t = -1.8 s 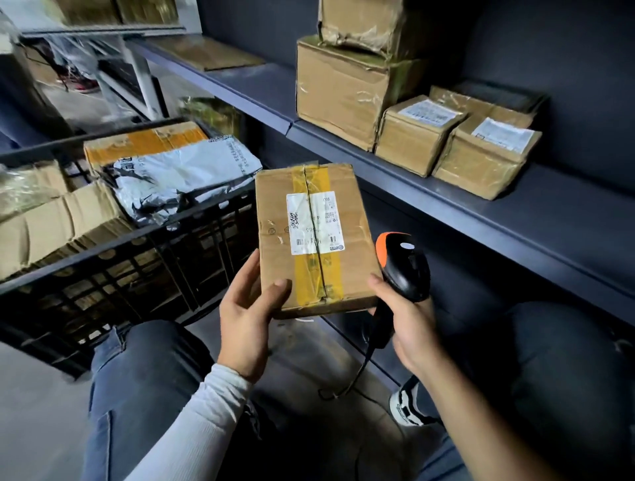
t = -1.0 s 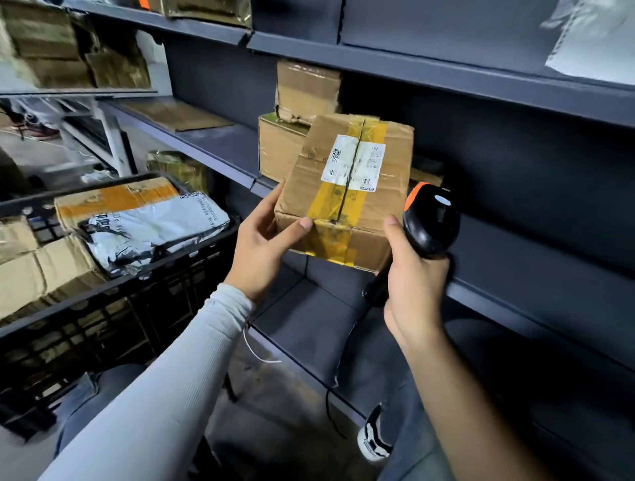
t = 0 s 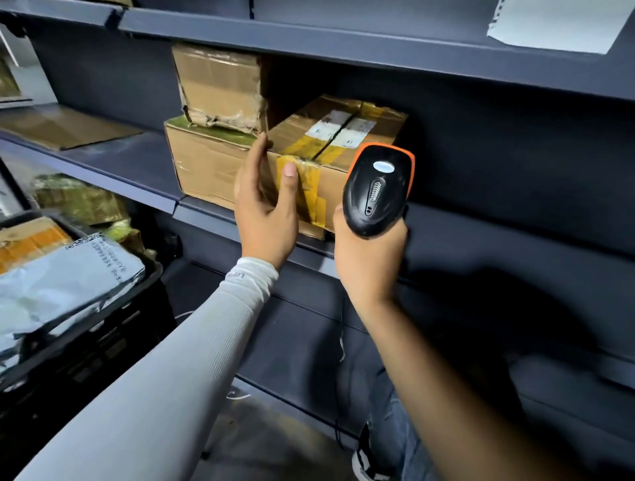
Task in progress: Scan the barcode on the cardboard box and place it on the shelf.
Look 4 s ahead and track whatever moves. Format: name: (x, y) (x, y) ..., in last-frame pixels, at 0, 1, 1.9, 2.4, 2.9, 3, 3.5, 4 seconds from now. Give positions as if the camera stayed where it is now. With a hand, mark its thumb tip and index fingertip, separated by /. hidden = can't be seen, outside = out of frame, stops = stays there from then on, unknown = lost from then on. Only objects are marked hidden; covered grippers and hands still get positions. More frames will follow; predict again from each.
cardboard box with yellow tape: (329, 157) (333, 143) (343, 181) stops
black and orange barcode scanner: (378, 190) (386, 151) (264, 235) (102, 254) (83, 258) (82, 258) (99, 233) (233, 234)
crinkled grey mailer with black print: (60, 290) (60, 290) (60, 290) (60, 290) (39, 292) (35, 293) (33, 277) (157, 263)
left hand: (288, 167)/(266, 141) (333, 174)/(301, 136) (219, 278)/(201, 241) (49, 318)/(16, 278) (50, 325)/(34, 288) (43, 325)/(32, 287) (27, 308)/(25, 263) (140, 294)/(153, 245)
right hand: (341, 194)/(354, 198) (346, 181)/(361, 183) (255, 269)/(262, 269) (109, 295)/(106, 290) (96, 297)/(96, 289) (100, 299)/(95, 291) (105, 279)/(105, 271) (222, 275)/(224, 270)

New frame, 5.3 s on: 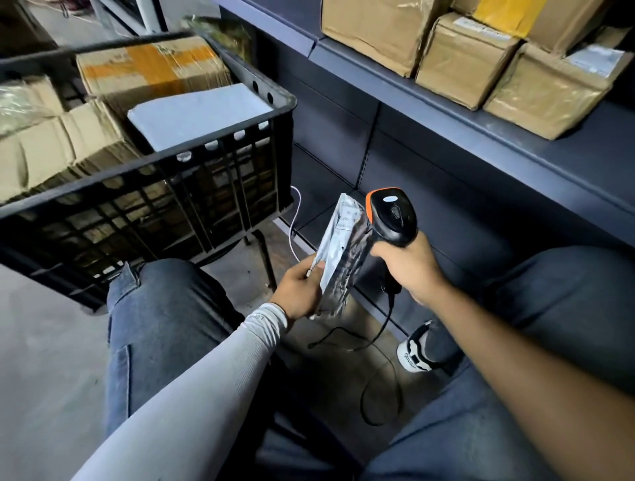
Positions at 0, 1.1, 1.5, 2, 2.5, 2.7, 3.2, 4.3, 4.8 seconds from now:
black and orange barcode scanner: (392, 217) (389, 227) (391, 223) (369, 260) (366, 259) (369, 254) (390, 220) (520, 71) outside
crinkled grey mailer with black print: (339, 254) (350, 261) (345, 260) (329, 253) (324, 256) (325, 255) (330, 212) outside outside
left hand: (321, 263)/(330, 259) (324, 255)/(333, 251) (320, 251)/(324, 256) (303, 243)/(312, 253) (299, 245)/(305, 253) (299, 243)/(307, 252) (297, 203)/(301, 203) (391, 122)/(428, 58) outside
right hand: (372, 251)/(381, 252) (376, 265)/(369, 249) (376, 261)/(369, 246) (367, 304)/(358, 292) (358, 297)/(351, 291) (358, 291)/(353, 283) (361, 254)/(370, 253) (454, 122)/(489, 129) outside

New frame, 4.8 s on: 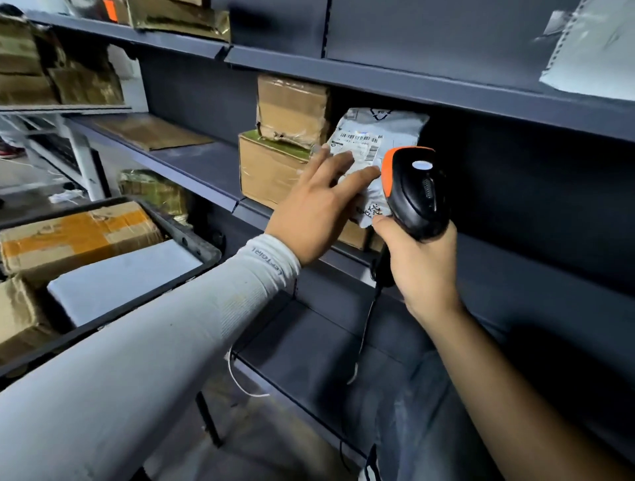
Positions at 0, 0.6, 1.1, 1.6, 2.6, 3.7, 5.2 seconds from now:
black and orange barcode scanner: (415, 193) (381, 207) (376, 235) (367, 238) (277, 262) (156, 234) (225, 194)
crinkled grey mailer with black print: (372, 159) (377, 137) (384, 138) (390, 130) (365, 130) stops
smooth grey mailer with 950 sticker: (124, 278) (124, 278) (124, 278) (124, 278) (124, 278) (152, 271) (161, 212)
left hand: (346, 195)/(365, 168) (364, 164)/(367, 142) (383, 167)/(375, 121) (400, 164)/(386, 112) (245, 262)/(235, 226) (138, 295)/(106, 272) (152, 264)/(122, 199)
right hand: (375, 216)/(384, 210) (359, 222)/(366, 206) (356, 245)/(366, 222) (347, 253)/(359, 244) (261, 281)/(267, 270) (160, 255)/(166, 245) (206, 225)/(201, 210)

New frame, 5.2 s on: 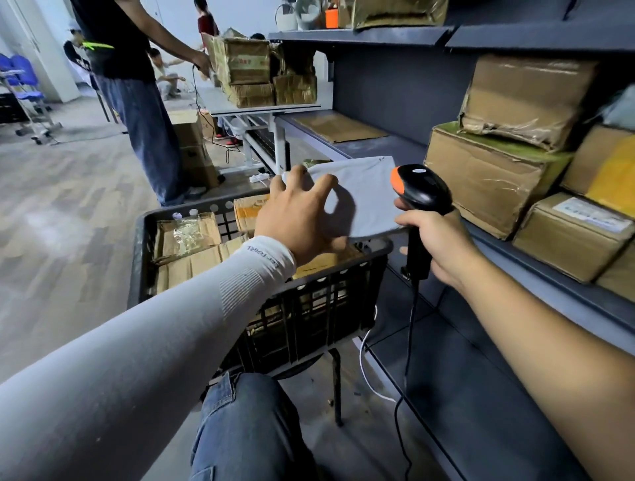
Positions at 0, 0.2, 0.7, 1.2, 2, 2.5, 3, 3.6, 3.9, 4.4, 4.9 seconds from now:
black and orange barcode scanner: (422, 190) (474, 211) (539, 341) (507, 390) (494, 387) (488, 390) (488, 389) (485, 394) (469, 403) (470, 406) (481, 391)
smooth grey mailer with 950 sticker: (349, 200) (378, 214) (420, 308) (410, 376) (425, 387) (424, 393) (423, 392) (414, 388) (399, 381) (396, 381) (408, 354)
left hand: (343, 249)/(330, 186) (374, 272)/(369, 204) (419, 374)/(421, 302) (416, 422)/(411, 394) (399, 402)/(410, 393) (393, 398)/(408, 404) (400, 422)/(407, 415) (384, 410)/(393, 408) (373, 405)/(382, 402) (373, 407)/(381, 403) (381, 375)/(389, 366)
right hand: (395, 219)/(393, 204) (442, 240)/(442, 220) (504, 368)/(504, 343) (472, 420)/(478, 410) (468, 414)/(462, 390) (465, 416)/(460, 396) (465, 415)/(459, 390) (467, 429)/(464, 419) (457, 446)/(447, 433) (457, 447)/(463, 453) (454, 423)/(453, 407)

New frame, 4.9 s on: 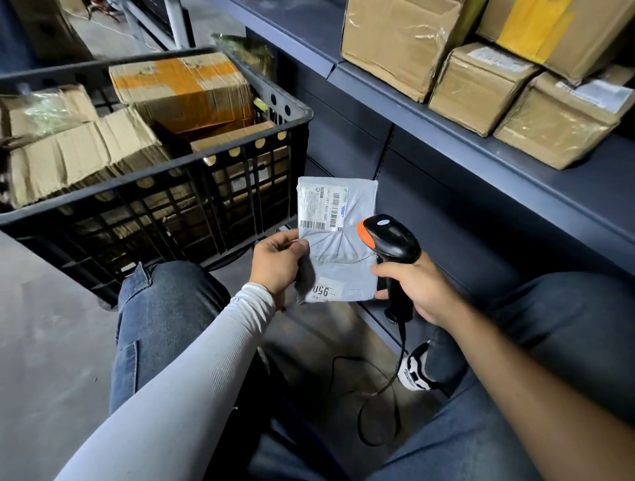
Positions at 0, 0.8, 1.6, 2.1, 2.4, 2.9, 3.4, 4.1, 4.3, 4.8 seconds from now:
black and orange barcode scanner: (390, 240) (460, 165) (629, 60) (634, 63) outside outside (576, 20) (586, 2) outside outside
smooth grey mailer with 950 sticker: (336, 240) (393, 137) outside outside outside outside outside outside outside outside
left hand: (304, 245)/(312, 237) (394, 193)/(377, 144) (514, 76)/(538, 3) (521, 65)/(540, 20) (529, 14)/outside outside outside outside outside outside
right hand: (367, 271)/(367, 257) (421, 205)/(445, 214) (563, 92)/(625, 46) (576, 79)/outside (582, 32)/outside outside (543, 52)/outside (555, 30)/outside (587, 28)/outside (592, 32)/outside

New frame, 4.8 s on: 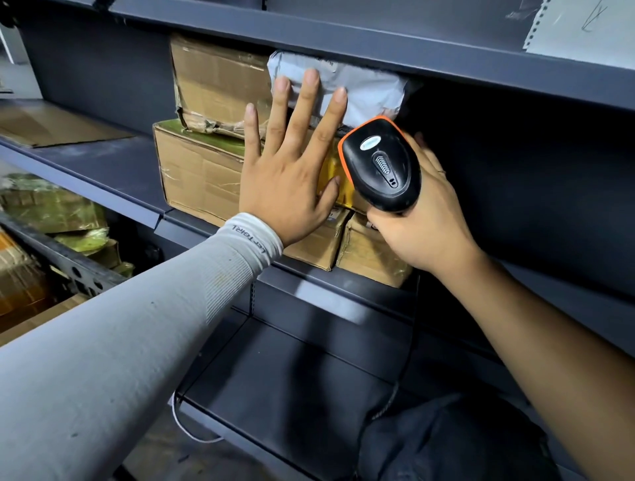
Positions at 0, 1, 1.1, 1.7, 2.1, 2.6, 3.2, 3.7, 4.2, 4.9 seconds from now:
black and orange barcode scanner: (379, 165) (380, 193) (386, 190) (369, 193) (328, 213) (168, 270) outside outside outside outside
left hand: (339, 170)/(328, 91) (361, 178)/(359, 85) (352, 187)/(357, 93) (343, 183)/(346, 91) (283, 229)/(281, 139) (102, 310)/(56, 231) outside outside outside outside
right hand: (372, 202)/(379, 133) (365, 225)/(395, 151) (367, 219)/(400, 149) (358, 221)/(383, 151) (319, 243)/(340, 164) (176, 308)/(170, 225) outside outside outside outside

